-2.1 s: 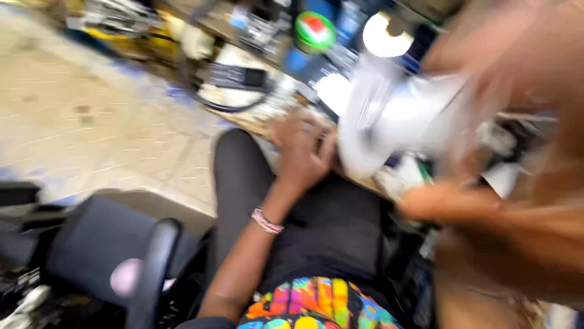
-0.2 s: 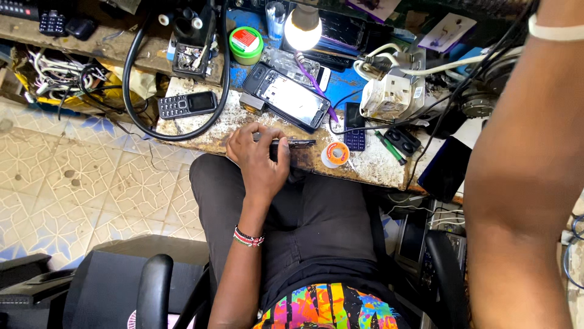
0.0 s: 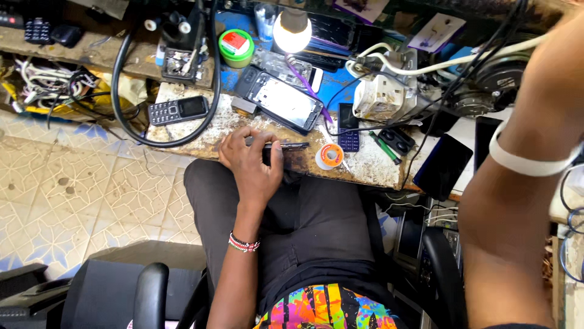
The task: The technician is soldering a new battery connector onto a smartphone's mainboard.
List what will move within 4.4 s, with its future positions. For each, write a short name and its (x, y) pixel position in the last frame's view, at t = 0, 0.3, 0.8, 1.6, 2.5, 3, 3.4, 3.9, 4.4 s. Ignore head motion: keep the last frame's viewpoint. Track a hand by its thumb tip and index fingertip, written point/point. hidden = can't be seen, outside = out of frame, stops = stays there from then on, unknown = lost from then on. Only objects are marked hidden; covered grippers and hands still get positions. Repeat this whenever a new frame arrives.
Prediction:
soldering iron with clear handle: hidden (501, 94) (416, 204) (394, 190) (394, 190) (408, 201) (445, 211) (350, 153) (362, 165)
right hand: outside/(530, 57) (479, 114)/(491, 79) (421, 205)/(417, 203) (402, 190)/(404, 191) (402, 190)/(404, 190) (422, 204)/(421, 202) (451, 189)/(465, 189) (358, 148)/(376, 147) (371, 155)/(357, 163)

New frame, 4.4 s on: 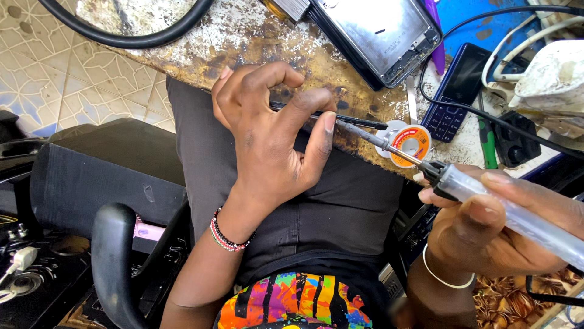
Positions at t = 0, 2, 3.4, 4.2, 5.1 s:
soldering iron with clear handle: (454, 183) (469, 187) (450, 188) stops
right hand: (483, 180)/(444, 172) (500, 207)/(504, 181) (470, 212)/(506, 191) (470, 207)/(502, 191) (477, 211)/(510, 193)

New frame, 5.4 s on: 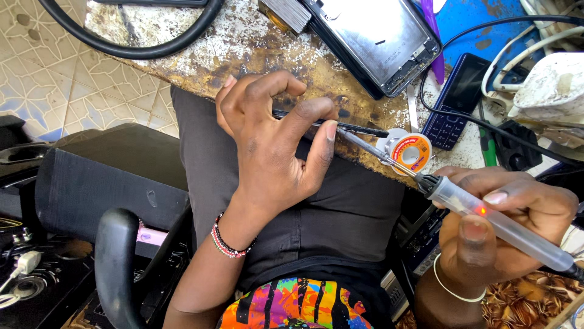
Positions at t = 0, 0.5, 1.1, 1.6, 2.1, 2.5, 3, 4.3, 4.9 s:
right hand: (469, 213)/(504, 196) (478, 221)/(514, 205) (485, 223)/(519, 207) (480, 222)/(516, 207) (483, 225)/(519, 206) (479, 222)/(514, 204) (471, 216)/(505, 201) (470, 219)/(503, 199) (478, 226)/(514, 203)

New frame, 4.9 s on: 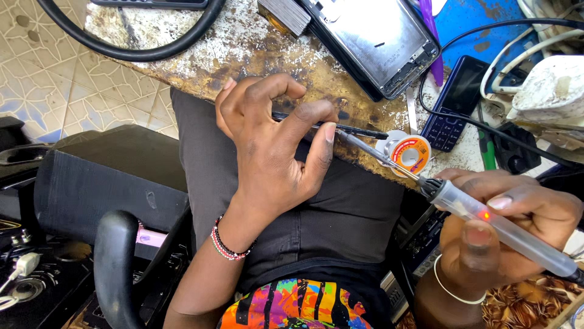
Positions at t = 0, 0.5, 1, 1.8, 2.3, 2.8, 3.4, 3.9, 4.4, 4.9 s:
soldering iron with clear handle: (450, 196) (445, 195) (445, 195) (448, 198) (454, 200) (457, 200) (462, 202) (454, 199) stops
right hand: (477, 228)/(513, 205) (468, 217)/(500, 199) (470, 218)/(502, 199) (472, 221)/(509, 205) (477, 221)/(510, 208) (483, 227)/(514, 209) (490, 231)/(516, 214) (479, 227)/(508, 211) (482, 229)/(513, 211) (476, 225)/(510, 208)

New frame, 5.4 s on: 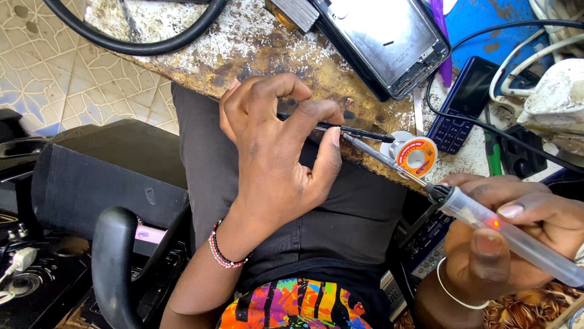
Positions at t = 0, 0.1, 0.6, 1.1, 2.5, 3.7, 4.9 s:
soldering iron with clear handle: (458, 203) (458, 203) (456, 203) (456, 203) (455, 202) (455, 201) (474, 210)
right hand: (486, 229)/(520, 214) (481, 229)/(513, 213) (486, 232)/(521, 215) (485, 227)/(516, 214) (477, 225)/(511, 211) (478, 229)/(513, 212) (505, 241)/(524, 224)

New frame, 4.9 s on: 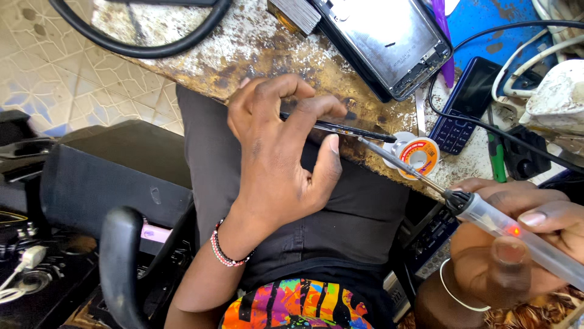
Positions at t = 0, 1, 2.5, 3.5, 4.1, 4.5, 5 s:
soldering iron with clear handle: (476, 209) (365, 229) (390, 200) (364, 218) (446, 168) (506, 281) outside
opened black smartphone with exposed battery: (338, 128) (296, 176) (310, 164) (294, 195) (290, 203) (284, 271) outside
left hand: (331, 134)/(339, 116) (299, 179)/(284, 160) (294, 179)/(277, 104) (286, 186)/(291, 154) (275, 189)/(269, 167) (250, 278)/(278, 220) outside/(281, 256)
right hand: (507, 240)/(527, 223) (350, 246)/(324, 252) (362, 219)/(357, 227) (332, 236)/(335, 239) (474, 175)/(449, 161) (552, 287)/(496, 255) outside

